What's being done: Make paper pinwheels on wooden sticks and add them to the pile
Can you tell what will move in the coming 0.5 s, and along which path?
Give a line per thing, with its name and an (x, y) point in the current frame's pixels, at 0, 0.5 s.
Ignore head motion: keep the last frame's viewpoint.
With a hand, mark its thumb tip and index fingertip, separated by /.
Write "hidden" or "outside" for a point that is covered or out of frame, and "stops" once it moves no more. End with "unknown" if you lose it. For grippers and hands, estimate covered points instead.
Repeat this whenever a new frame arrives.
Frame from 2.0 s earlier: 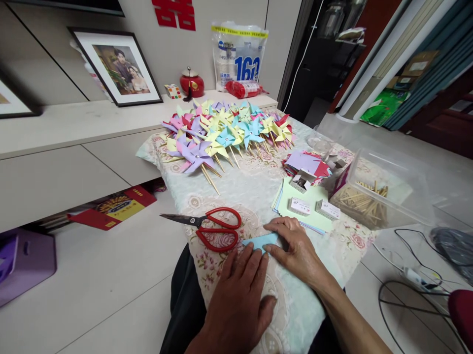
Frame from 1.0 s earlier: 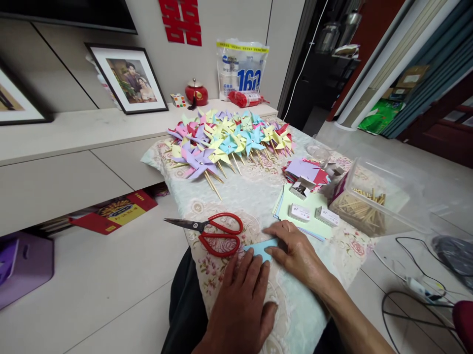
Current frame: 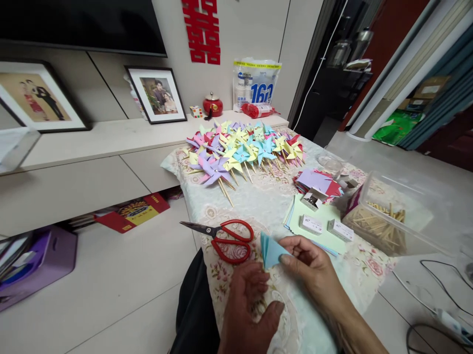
light blue paper square: (271, 252) (248, 263)
left hand: (270, 297)/(258, 269) (246, 272)/(240, 276)
right hand: (279, 255)/(278, 248) (245, 244)/(240, 245)

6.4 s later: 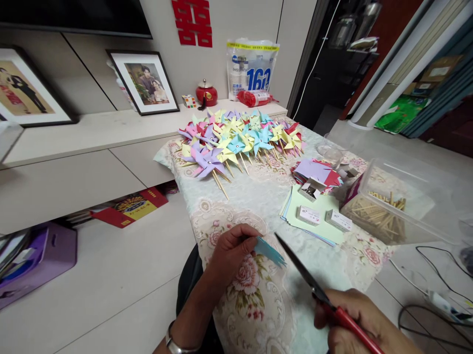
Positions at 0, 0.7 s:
light blue paper square: (269, 251) (267, 263)
left hand: (258, 240)/(258, 238) (273, 268)/(275, 239)

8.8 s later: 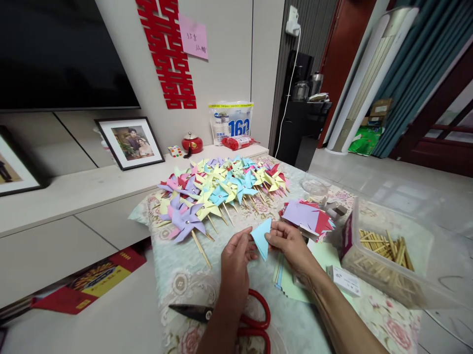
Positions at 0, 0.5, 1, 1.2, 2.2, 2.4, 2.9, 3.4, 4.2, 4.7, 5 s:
light blue paper square: (262, 237) (262, 238) (263, 240) (263, 240) (265, 239) (261, 239) (258, 243) (263, 249) (268, 240) (260, 246) (260, 244)
left hand: (251, 234)/(253, 230) (256, 238)/(255, 228) (257, 240)/(257, 230) (257, 241)/(258, 231) (259, 244)/(257, 233) (257, 241)/(256, 239) (255, 238)/(254, 245) (261, 241)/(259, 248) (273, 254)/(265, 235) (260, 239)/(263, 236) (264, 241)/(265, 235)
right hand: (262, 236)/(263, 232) (262, 236)/(263, 233) (263, 235)/(263, 234) (263, 235)/(263, 235) (269, 225)/(266, 249) (272, 224)/(268, 245) (273, 224)/(265, 232) (267, 239)/(264, 234) stops

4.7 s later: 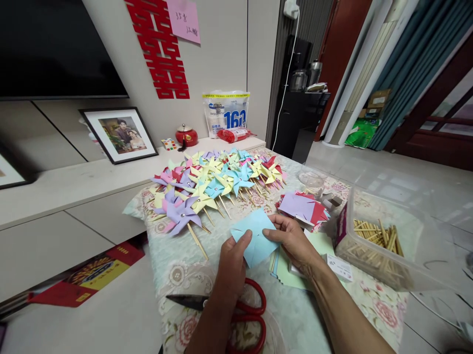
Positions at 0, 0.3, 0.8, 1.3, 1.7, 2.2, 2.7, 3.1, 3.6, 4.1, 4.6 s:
light blue paper square: (256, 237) (255, 235) (259, 239) (262, 224) (253, 222) (247, 229) (246, 227) (241, 228) (240, 230) stops
left hand: (255, 229)/(258, 227) (260, 232)/(260, 226) (262, 235)/(259, 232) (243, 224)/(253, 225) (260, 232)/(257, 225) (253, 229)/(249, 221) (250, 229)/(247, 220) (246, 229)/(241, 221) (247, 230)/(244, 223) (251, 234)/(250, 233) (255, 238)/(251, 230)
right hand: (263, 233)/(261, 224) (262, 231)/(261, 223) (264, 229)/(264, 226) (273, 214)/(274, 214) (265, 220)/(266, 220) (261, 224)/(263, 226) (259, 226)/(262, 227) (265, 223)/(266, 218) (260, 237)/(253, 238) (257, 242)/(249, 242) (260, 240)/(251, 244)

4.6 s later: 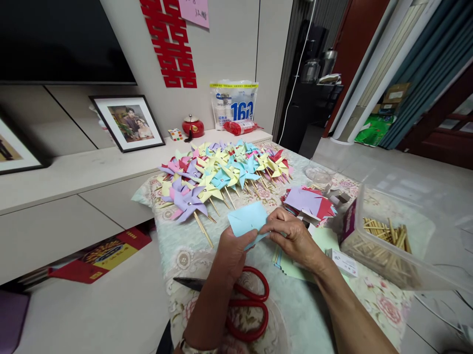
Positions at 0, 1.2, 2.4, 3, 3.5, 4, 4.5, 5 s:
light blue paper square: (249, 222) (255, 223) (259, 224) (269, 234) (271, 236) (264, 219) (262, 223) (260, 225)
left hand: (262, 228)/(257, 221) (264, 232)/(260, 233) (266, 237)/(266, 234) (270, 244)/(267, 231) (273, 245)/(269, 231) (268, 229)/(262, 217) (264, 228)/(260, 218) (266, 228)/(261, 221)
right hand: (266, 231)/(257, 234) (262, 230)/(267, 235) (264, 234)/(269, 236) (269, 228)/(270, 203) (271, 239)/(265, 209) (267, 220)/(270, 201) (267, 221)/(269, 203) (262, 226)/(264, 210)

